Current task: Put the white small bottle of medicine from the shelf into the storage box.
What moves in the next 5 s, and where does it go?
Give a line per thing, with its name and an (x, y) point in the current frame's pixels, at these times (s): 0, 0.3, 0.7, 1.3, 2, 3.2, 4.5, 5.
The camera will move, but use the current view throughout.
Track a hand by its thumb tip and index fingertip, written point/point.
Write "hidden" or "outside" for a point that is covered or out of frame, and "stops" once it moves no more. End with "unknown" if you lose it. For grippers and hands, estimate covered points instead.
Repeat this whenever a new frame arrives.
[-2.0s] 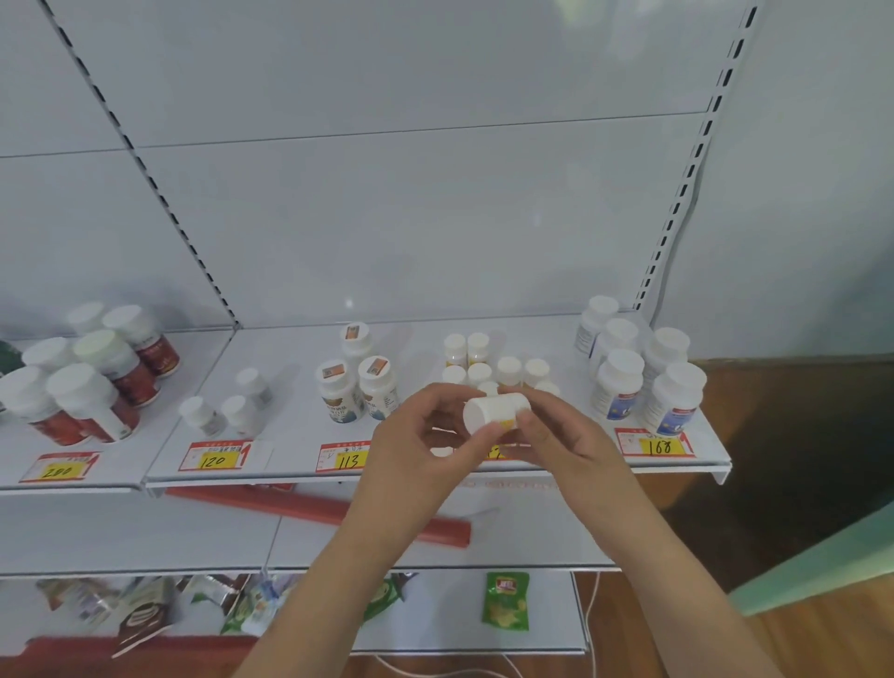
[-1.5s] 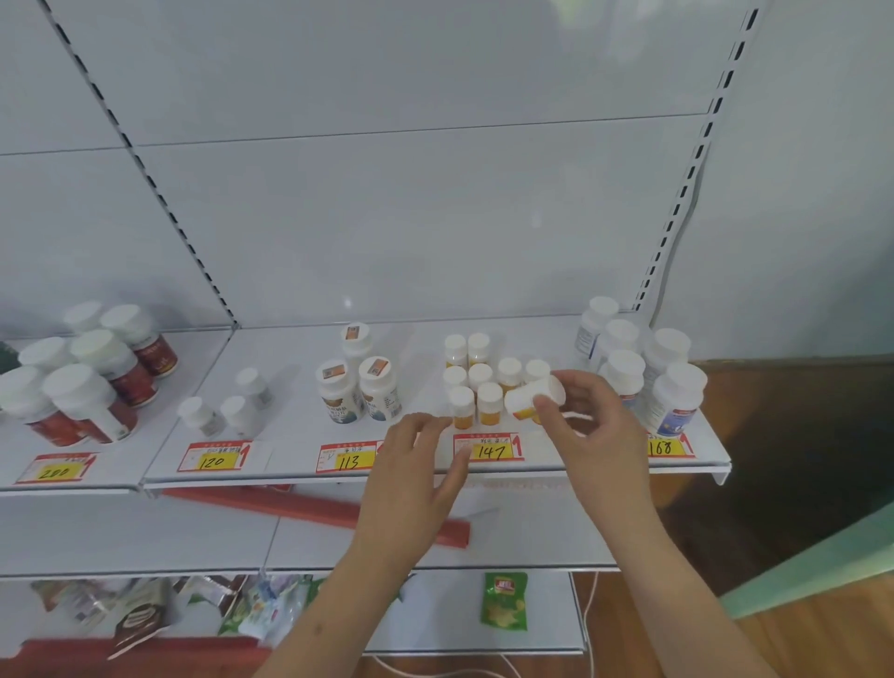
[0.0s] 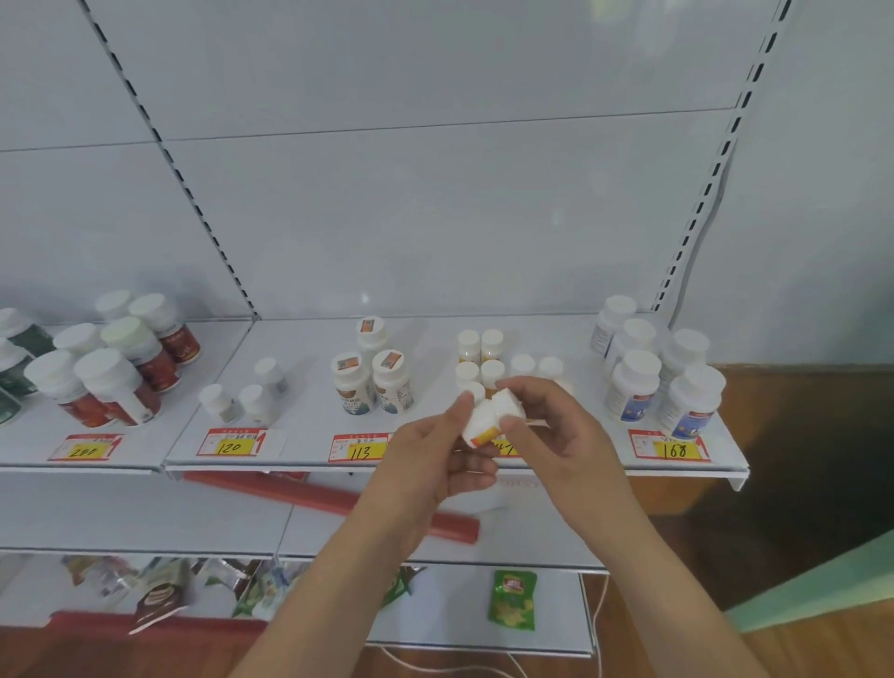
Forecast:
small white bottle with orange label: (492, 418) (509, 424) (503, 424) (511, 383) hidden (503, 402) stops
small white bottle with orange label: (472, 393) (472, 393) (472, 393) (472, 393) (469, 398) (467, 430) (474, 406) (474, 406)
small white bottle with orange label: (550, 369) (550, 369) (550, 369) (550, 369) (550, 369) (550, 369) (548, 366) (526, 334)
left hand: (474, 397)/(497, 427) (499, 435)/(498, 405) (485, 432)/(486, 410) (448, 480)/(441, 440) (446, 478)/(442, 434) (461, 443)/(452, 410) (461, 444)/(474, 415) (465, 360)/(484, 369)
right hand: (502, 414)/(496, 389) (517, 412)/(509, 407) (517, 422)/(507, 397) (497, 392)/(498, 368) (459, 409)/(479, 392) (492, 431)/(474, 405) (541, 358)/(538, 343) (545, 316)/(532, 312)

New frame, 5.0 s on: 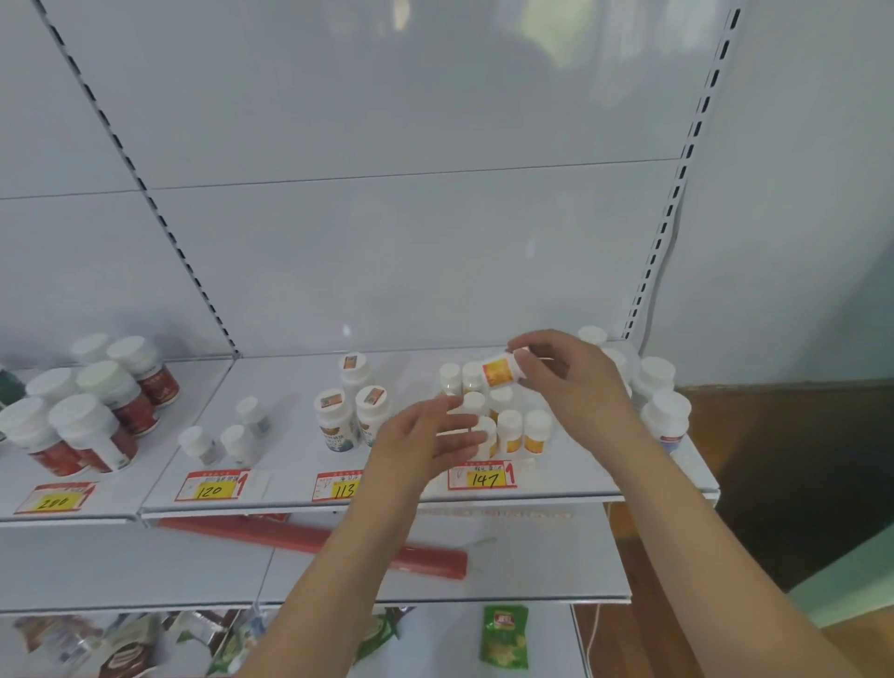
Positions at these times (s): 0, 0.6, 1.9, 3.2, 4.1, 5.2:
small white bottle with orange label: (504, 368) (510, 383) (527, 400) hidden hidden hidden
left hand: (447, 396)/(465, 404) (483, 373)/(496, 369) (428, 482)/(423, 453) (482, 409)/(485, 389) (432, 481)/(428, 461) (415, 417)/(428, 416)
right hand: (521, 351)/(508, 348) (528, 377)/(519, 368) (522, 385)/(531, 372) (512, 398)/(502, 389) (508, 392)/(502, 375) (484, 395)/(472, 375)

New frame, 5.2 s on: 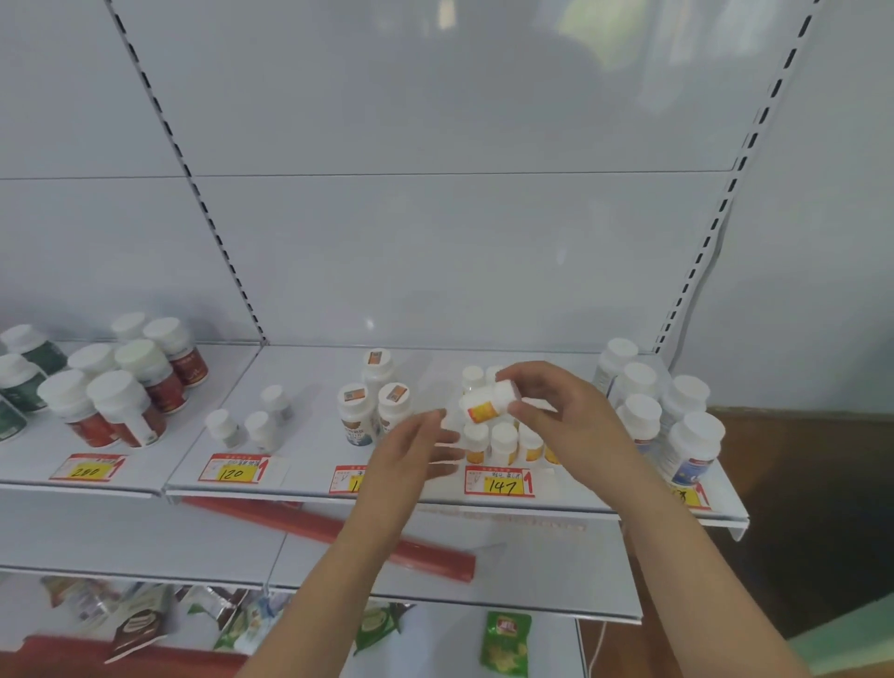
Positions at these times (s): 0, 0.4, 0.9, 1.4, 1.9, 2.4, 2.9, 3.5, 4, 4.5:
small white bottle with orange label: (489, 401) (512, 426) (486, 413) (501, 410) hidden hidden hidden hidden hidden (493, 413)
small white bottle with orange label: (469, 411) (469, 411) (469, 411) (469, 411) (468, 410) (455, 390) (446, 416) (470, 381) (472, 412) (466, 415)
left hand: (437, 418)/(449, 418) (501, 442)/(500, 407) (473, 428)/(470, 393) (441, 488)/(445, 466) (435, 480)/(447, 464) (434, 382)/(456, 422) (430, 436)/(438, 399) (433, 436)/(432, 403) (444, 459)/(449, 413) (440, 460)/(444, 405)
right hand: (510, 401)/(498, 381) (526, 403)/(516, 403) (504, 405)/(495, 389) (496, 411)/(492, 394) (453, 402)/(479, 404) (474, 408)/(458, 372) (467, 413)/(458, 391) (486, 374)/(486, 358) (461, 403)/(468, 397) (490, 376)/(492, 359)

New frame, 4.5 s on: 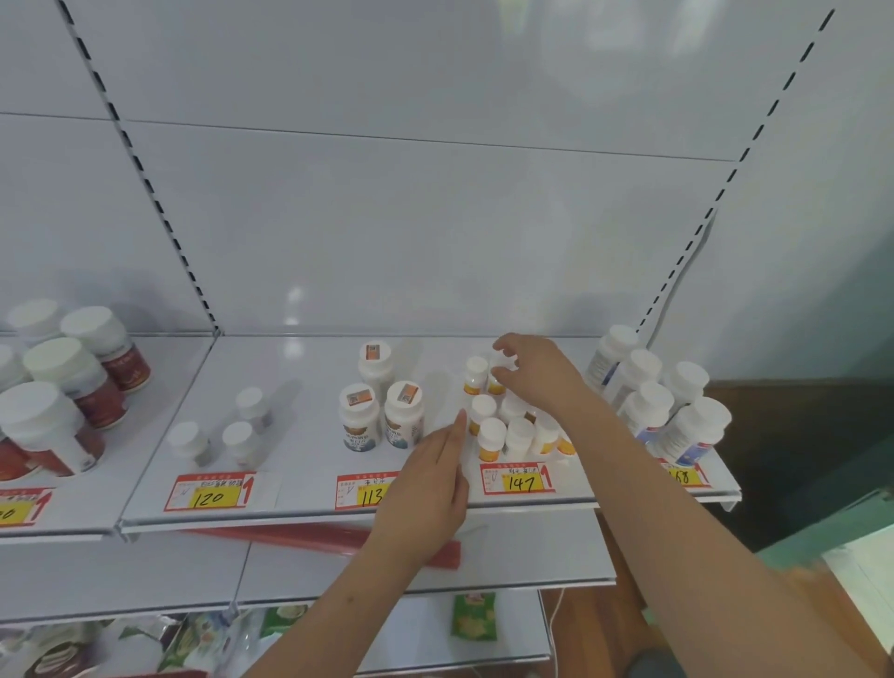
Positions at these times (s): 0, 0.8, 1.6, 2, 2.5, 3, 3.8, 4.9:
small white bottle with orange label: (500, 375) (490, 409) (500, 429) (519, 366) (504, 381) (507, 381) (492, 362) outside
left hand: (458, 462)/(460, 403) (468, 384)/(484, 418) (487, 444)/(481, 407) (461, 481)/(462, 457) (459, 483)/(462, 455) (461, 480)/(465, 447) (471, 368)/(474, 352) outside
right hand: (497, 368)/(495, 349) (508, 411)/(497, 390) (517, 420)/(511, 408) (516, 363)/(526, 353) (495, 377)/(505, 361) (502, 375)/(515, 369) (511, 344)/(496, 333) outside

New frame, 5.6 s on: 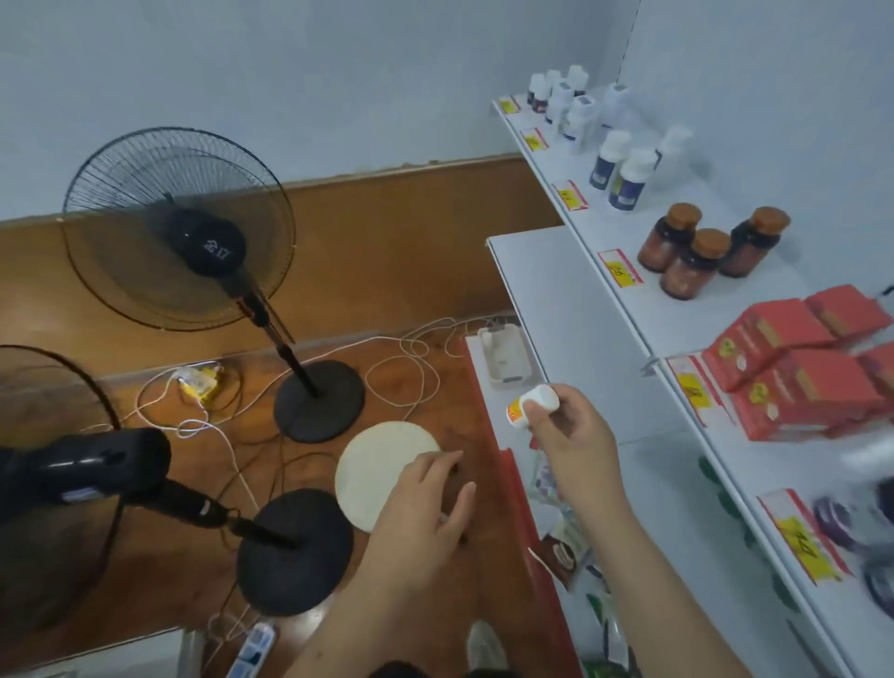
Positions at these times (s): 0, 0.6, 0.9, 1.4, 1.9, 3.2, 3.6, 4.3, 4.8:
small white bottle with orange label: (531, 407) (483, 308) (488, 333) (504, 342) (492, 335) stops
left hand: (471, 480)/(466, 445) (440, 336)/(442, 332) (454, 350)/(453, 351) (491, 357)/(485, 353) (486, 361)/(477, 356) outside unknown
right hand: (525, 403)/(531, 395) (476, 299)/(483, 302) (484, 331)/(489, 330) (500, 338)/(504, 341) (497, 333)/(495, 341) unknown

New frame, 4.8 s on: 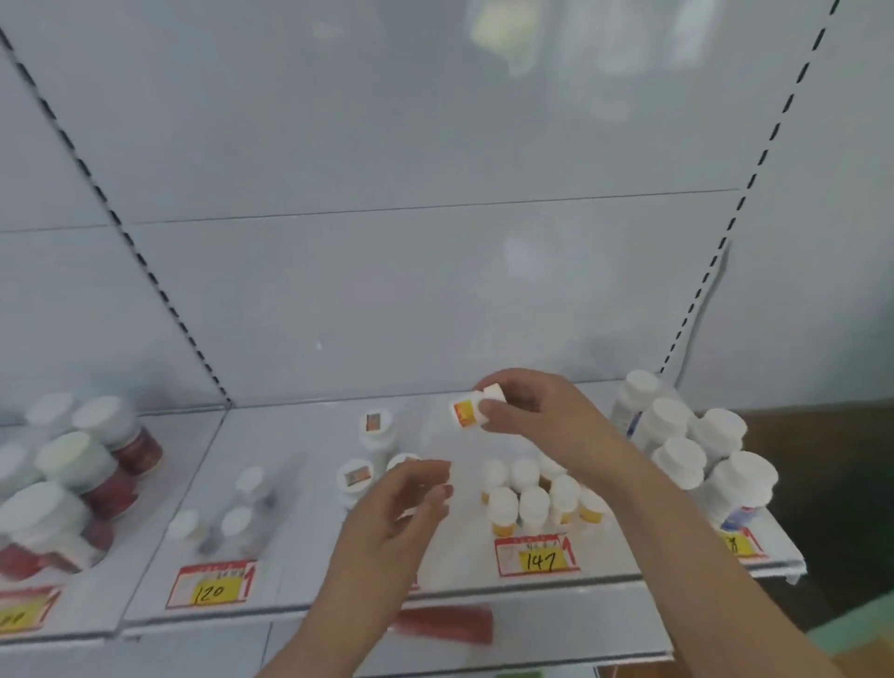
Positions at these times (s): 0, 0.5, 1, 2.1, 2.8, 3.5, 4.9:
small white bottle with orange label: (476, 407) (471, 468) (484, 463) outside outside outside hidden
left hand: (436, 491)/(453, 475) (471, 488)/(463, 456) (485, 495)/(472, 456) outside outside outside outside
right hand: (481, 402)/(476, 395) (484, 453)/(462, 448) (489, 443)/(477, 441) outside outside outside outside

